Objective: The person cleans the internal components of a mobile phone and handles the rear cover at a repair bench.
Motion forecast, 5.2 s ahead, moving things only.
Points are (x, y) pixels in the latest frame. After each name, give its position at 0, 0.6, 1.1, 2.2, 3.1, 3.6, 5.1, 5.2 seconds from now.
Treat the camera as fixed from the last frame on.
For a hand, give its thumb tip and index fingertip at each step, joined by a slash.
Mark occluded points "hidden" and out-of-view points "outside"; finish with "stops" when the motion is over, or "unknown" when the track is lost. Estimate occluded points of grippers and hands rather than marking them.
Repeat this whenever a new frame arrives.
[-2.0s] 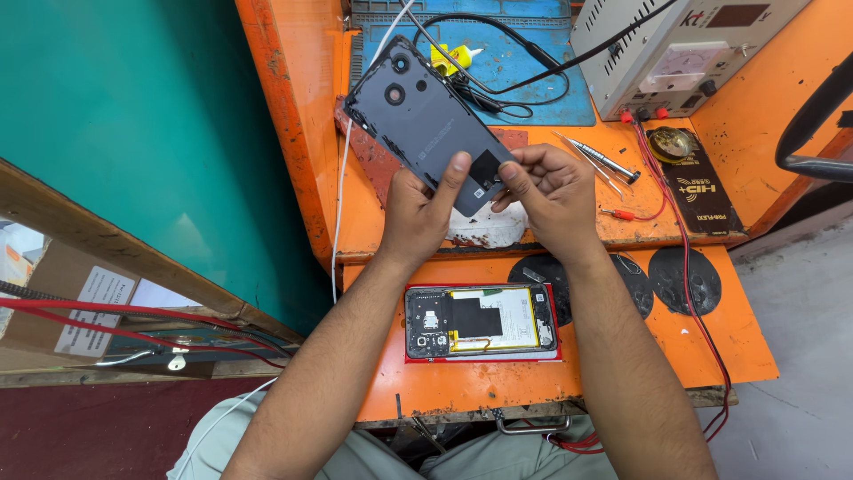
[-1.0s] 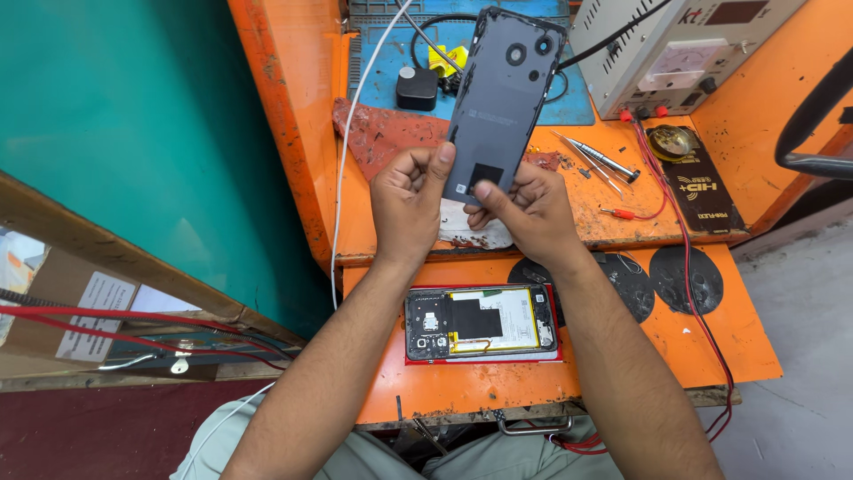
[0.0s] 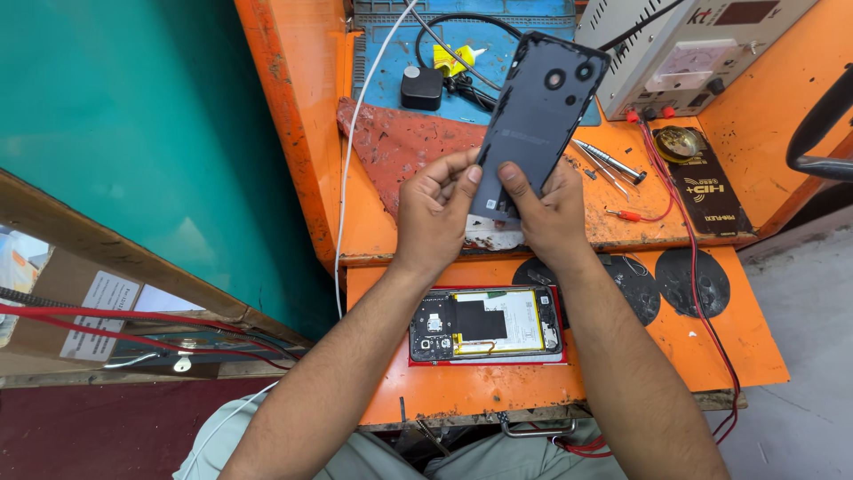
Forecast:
dark grey phone rear cover: (536, 127) (524, 140) (532, 132) (521, 129) (523, 133) (526, 132) (538, 126) (539, 128)
left hand: (477, 167)/(487, 151) (463, 152)/(457, 191) (473, 165)/(483, 158) (468, 165)/(479, 157) (469, 162)/(476, 163) (475, 169)/(483, 147) (485, 176)/(482, 146) (482, 173)/(476, 168)
right hand: (505, 169)/(498, 159) (481, 188)/(473, 182) (503, 172)/(496, 163) (500, 167)/(494, 158) (493, 177)/(486, 165) (502, 171)/(502, 156) stops

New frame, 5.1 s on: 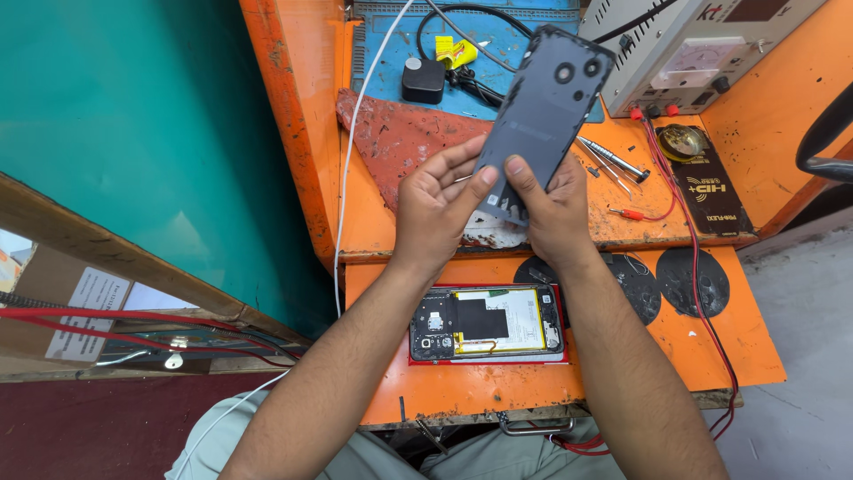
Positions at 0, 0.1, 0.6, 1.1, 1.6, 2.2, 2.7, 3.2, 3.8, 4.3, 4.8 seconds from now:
dark grey phone rear cover: (544, 123) (545, 125) (547, 125) (547, 125) (543, 126) (555, 123) (536, 128) (525, 125) (525, 126) (511, 140) (506, 148)
left hand: (489, 173)/(485, 142) (485, 170)/(478, 165) (478, 161)/(487, 157) (481, 170)/(489, 160) (479, 165)/(485, 166) (432, 161)/(414, 113) (473, 149)/(478, 169) (469, 149)/(475, 156) (466, 148)/(476, 153) (462, 149)/(466, 167) (457, 146)/(473, 164)
right hand: (515, 161)/(512, 146) (511, 165)/(511, 149) (513, 164)/(507, 155) (513, 159)/(508, 155) (508, 167)/(503, 159) (526, 155)/(519, 157) (497, 173)/(488, 164) (494, 168)/(488, 161) (495, 168)/(488, 162) (482, 187)/(475, 172) (482, 193)/(472, 178)

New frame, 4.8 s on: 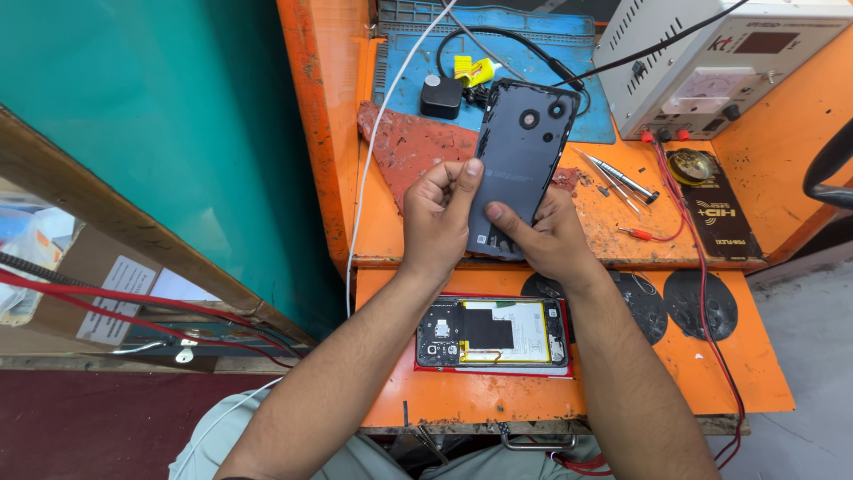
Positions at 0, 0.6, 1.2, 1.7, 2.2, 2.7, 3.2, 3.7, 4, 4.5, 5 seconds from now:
dark grey phone rear cover: (520, 168) (513, 172) (511, 174) (501, 181) (467, 210) (469, 206) (467, 211) (462, 207) (459, 204) (461, 208) (468, 218)
bench drawer with metal handle: (541, 428) (541, 428) (541, 428) (541, 428) (541, 428) (536, 440) (535, 479) outside stops
black smartphone with charging cable: hidden hidden hidden hidden hidden hidden hidden hidden (461, 468) (560, 467) (535, 461)
left hand: (474, 164)/(488, 181) (476, 162)/(491, 154) (472, 166)/(491, 172) (459, 156)/(465, 203) (423, 183)/(449, 190) (427, 174)/(448, 167) (424, 168)/(444, 175) (421, 168)/(444, 169) (418, 169)/(439, 163) (422, 166)/(440, 176) (432, 178)/(451, 188)
right hand: (495, 209)/(486, 194) (501, 209)/(489, 198) (503, 201)/(494, 185) (490, 214)/(481, 197) (543, 392)/(571, 362) outside/(465, 450) outside (432, 450)/(435, 452) outside/(482, 473) outside/(608, 478) outside/(570, 430)

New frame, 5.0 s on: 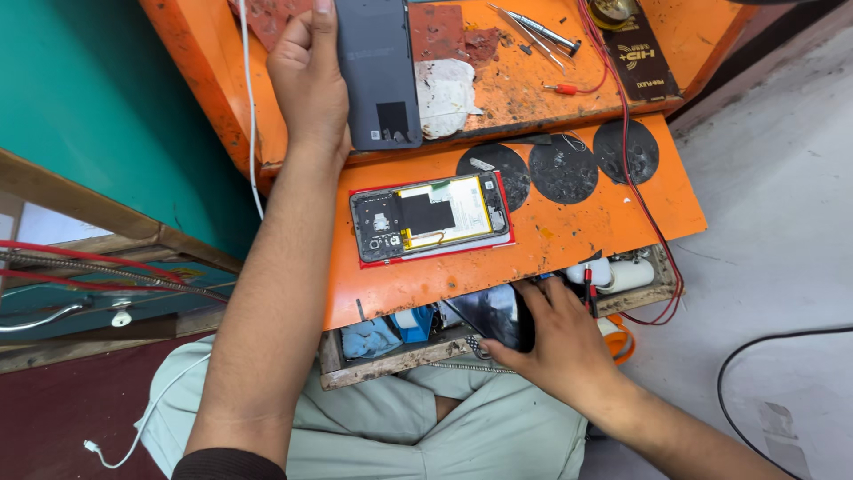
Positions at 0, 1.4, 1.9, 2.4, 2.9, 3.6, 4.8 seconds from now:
black smartphone with charging cable: (492, 315) (498, 324) (501, 329) (473, 310) (472, 318) (435, 331) (408, 327)
left hand: (320, 13)/(350, 31) (317, 30)/(332, 29) (311, 21)/(333, 26) (311, 21)/(333, 28) (314, 22)/(330, 38) (316, 29)/(334, 51) (316, 24)/(334, 23)
right hand: (487, 345)/(520, 279) (496, 363)/(528, 292) (499, 375)/(533, 308) (471, 344)/(499, 282) (516, 344)/(535, 329) (467, 360)/(481, 337) (449, 354)/(488, 340)

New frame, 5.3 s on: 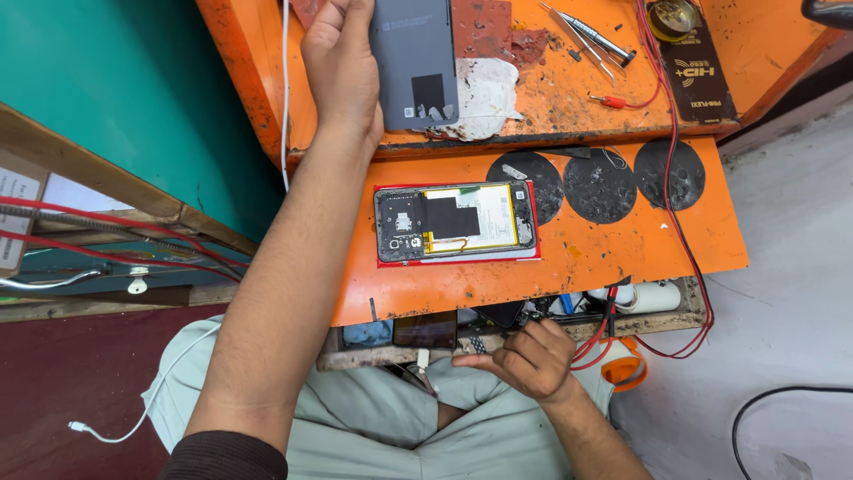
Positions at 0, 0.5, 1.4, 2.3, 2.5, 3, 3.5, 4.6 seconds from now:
dark grey phone rear cover: (416, 53) (423, 27) (504, 7) outside outside outside (506, 4) (526, 2)
bench drawer with metal handle: (513, 336) (511, 306) (487, 280) stops
left hand: outside outside/(398, 4) outside outside outside/(457, 18) outside outside/(468, 32) outside
right hand: (458, 360)/(505, 364) (458, 323)/(502, 337) outside outside outside/(529, 10) outside (536, 2)/outside outside

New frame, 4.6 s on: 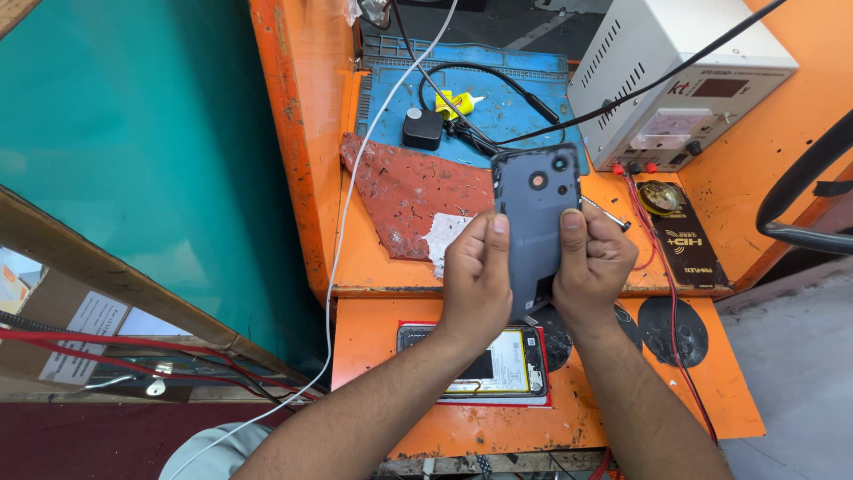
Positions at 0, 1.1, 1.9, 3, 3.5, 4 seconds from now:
dark grey phone rear cover: (537, 227) (536, 230) (521, 242) (550, 216) (548, 218) (544, 220)
left hand: (502, 216)/(533, 217) (503, 219)/(535, 217) (472, 203)/(511, 235) (516, 223)/(520, 185) (514, 213)/(527, 188) (502, 211)/(516, 200)
right hand: (570, 213)/(555, 201) (573, 219)/(557, 210) (549, 240)/(541, 231) (581, 207)/(562, 203) (581, 206)/(564, 203) (573, 215)/(559, 206)

